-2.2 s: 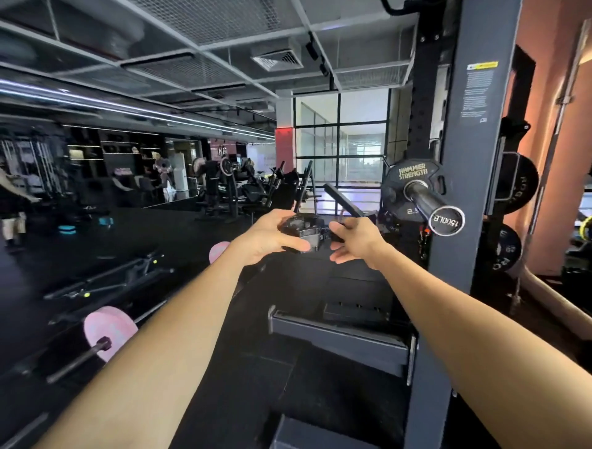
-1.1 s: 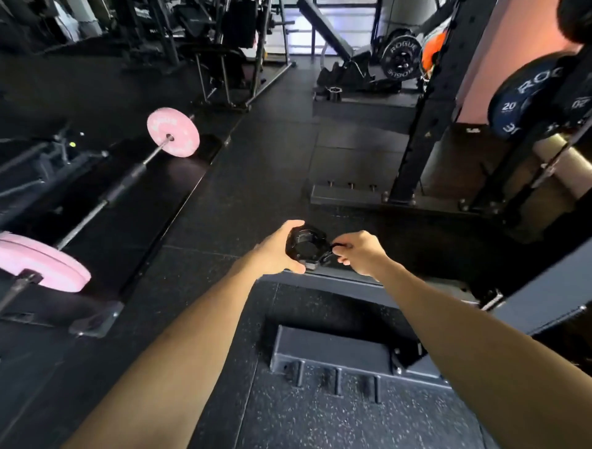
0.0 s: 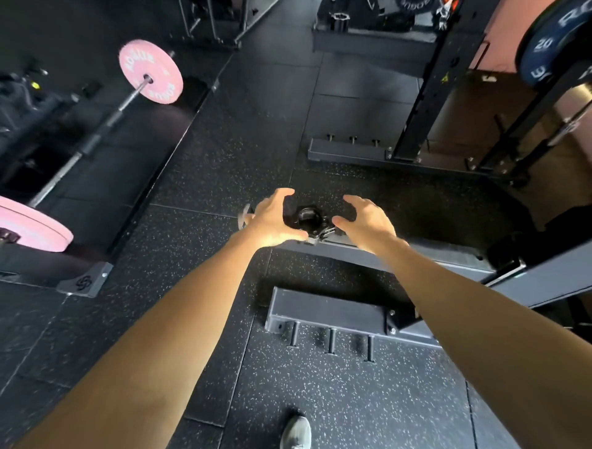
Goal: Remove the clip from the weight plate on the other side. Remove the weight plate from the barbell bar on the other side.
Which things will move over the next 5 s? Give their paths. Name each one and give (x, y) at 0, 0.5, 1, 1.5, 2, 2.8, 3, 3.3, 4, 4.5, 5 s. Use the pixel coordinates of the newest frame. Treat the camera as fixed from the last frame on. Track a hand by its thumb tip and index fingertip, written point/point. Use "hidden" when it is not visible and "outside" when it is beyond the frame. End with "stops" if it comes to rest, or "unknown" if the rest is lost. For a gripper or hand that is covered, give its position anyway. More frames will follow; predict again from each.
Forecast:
left hand: (306, 238)/(291, 193) (326, 359)/(277, 264) unknown
right hand: (335, 216)/(345, 194) (369, 314)/(385, 226) unknown

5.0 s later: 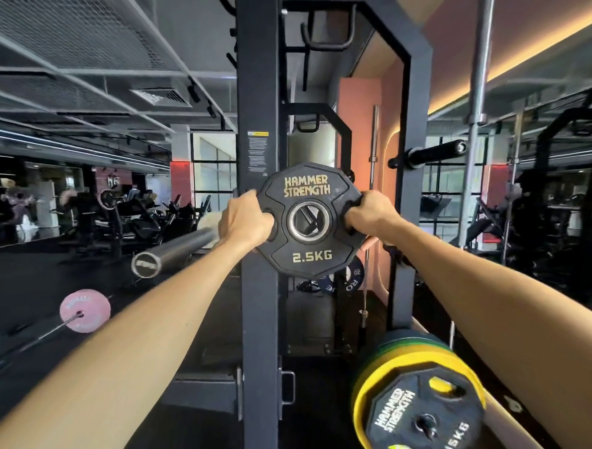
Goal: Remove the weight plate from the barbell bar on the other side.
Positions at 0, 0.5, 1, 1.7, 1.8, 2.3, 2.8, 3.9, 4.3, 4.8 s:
black 2.5 kg Hammer Strength plate: (309, 220) (420, 216) (465, 192) (460, 148) (453, 149) (422, 156) stops
left hand: (258, 216)/(260, 207) (378, 208)/(377, 203) (425, 184)/(424, 181) (433, 138)/(432, 140) (426, 139)/(426, 141) (398, 148)/(392, 145) (398, 150)/(390, 146) (329, 235)/(305, 225) (230, 251)/(193, 237) (159, 218)/(132, 216)
right hand: (351, 216)/(350, 220) (462, 216)/(458, 220) (497, 189)/(494, 196) (488, 151)/(488, 152) (478, 152)/(481, 153) (444, 155)/(442, 160) (437, 160)/(437, 168) (358, 234)/(348, 222) (273, 243)/(268, 228) (222, 221)/(227, 213)

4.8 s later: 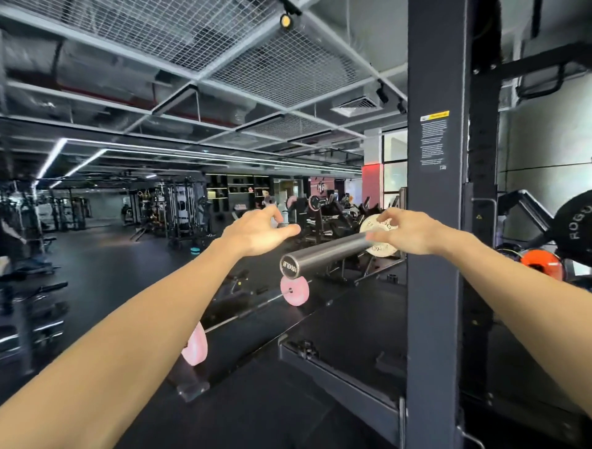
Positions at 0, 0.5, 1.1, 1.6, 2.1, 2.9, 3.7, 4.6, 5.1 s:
small cream Rogue plate: (379, 235) (379, 235) (379, 233) (368, 238) (327, 249) (272, 265) outside hidden hidden
left hand: (298, 225)/(282, 222) (332, 222)/(324, 220) (369, 229)/(369, 222) (359, 232)/(358, 231) (324, 243)/(322, 241) (288, 251)/(290, 245) outside outside outside
right hand: (365, 230)/(377, 220) (386, 231)/(400, 225) (390, 233)/(400, 231) (384, 232)/(387, 239) (352, 243)/(355, 250) (320, 259)/(332, 264) outside outside unknown

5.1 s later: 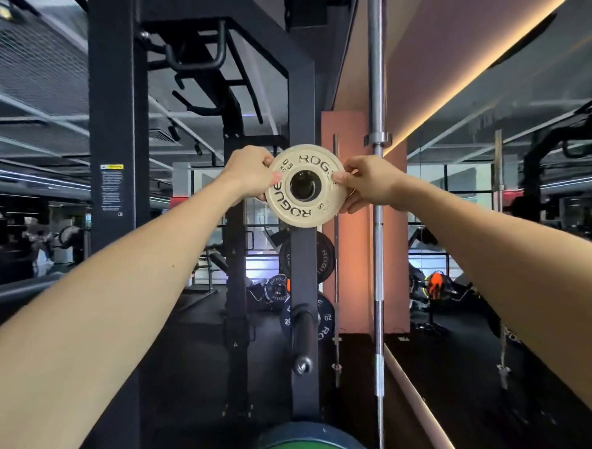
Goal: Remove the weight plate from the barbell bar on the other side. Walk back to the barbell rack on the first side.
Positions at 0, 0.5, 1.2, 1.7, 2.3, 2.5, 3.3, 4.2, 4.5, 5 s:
small cream Rogue plate: (305, 186) (297, 181) (299, 190) (294, 200) (294, 200) hidden hidden hidden hidden hidden
left hand: (276, 171)/(277, 170) (282, 169)/(281, 169) (284, 181)/(276, 177) (275, 235)/(260, 221) (58, 423)/(23, 409) outside unknown
right hand: (333, 173)/(337, 182) (325, 174)/(328, 181) (321, 181)/(329, 191) (296, 229)/(304, 226) (155, 384)/(168, 360) outside unknown

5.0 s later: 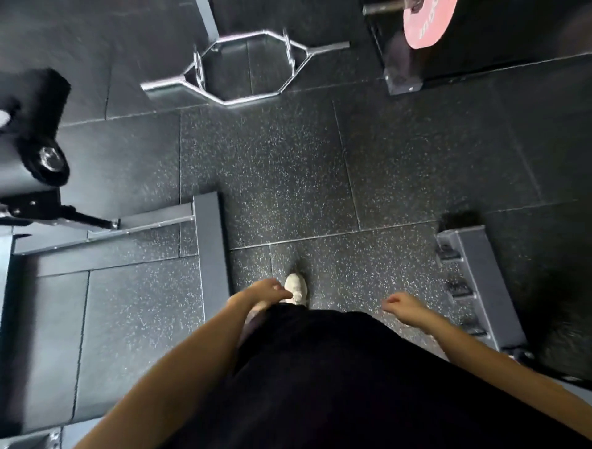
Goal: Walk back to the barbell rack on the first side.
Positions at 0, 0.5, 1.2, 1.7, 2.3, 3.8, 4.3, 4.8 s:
left hand: (291, 286)/(283, 285) (331, 134)/(323, 140) outside outside outside outside outside outside
right hand: (378, 296)/(381, 300) (401, 154)/(401, 162) (498, 35)/(493, 44) (575, 9)/(570, 15) outside outside outside outside

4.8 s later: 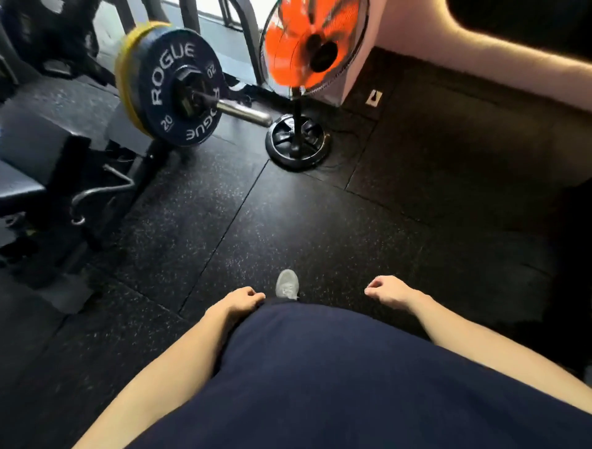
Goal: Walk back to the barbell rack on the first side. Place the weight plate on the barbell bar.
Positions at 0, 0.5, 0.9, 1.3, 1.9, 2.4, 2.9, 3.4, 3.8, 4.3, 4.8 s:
left hand: (265, 290)/(257, 296) (307, 152)/(296, 159) (371, 73)/(361, 81) (418, 31)/(407, 39) (481, 14)/(471, 21) (540, 20)/(534, 26) outside outside unknown
right hand: (364, 286)/(366, 288) (383, 163)/(384, 166) (438, 86)/(436, 94) (470, 49)/(467, 57) (507, 41)/(502, 51) (525, 61)/(519, 73) outside outside unknown

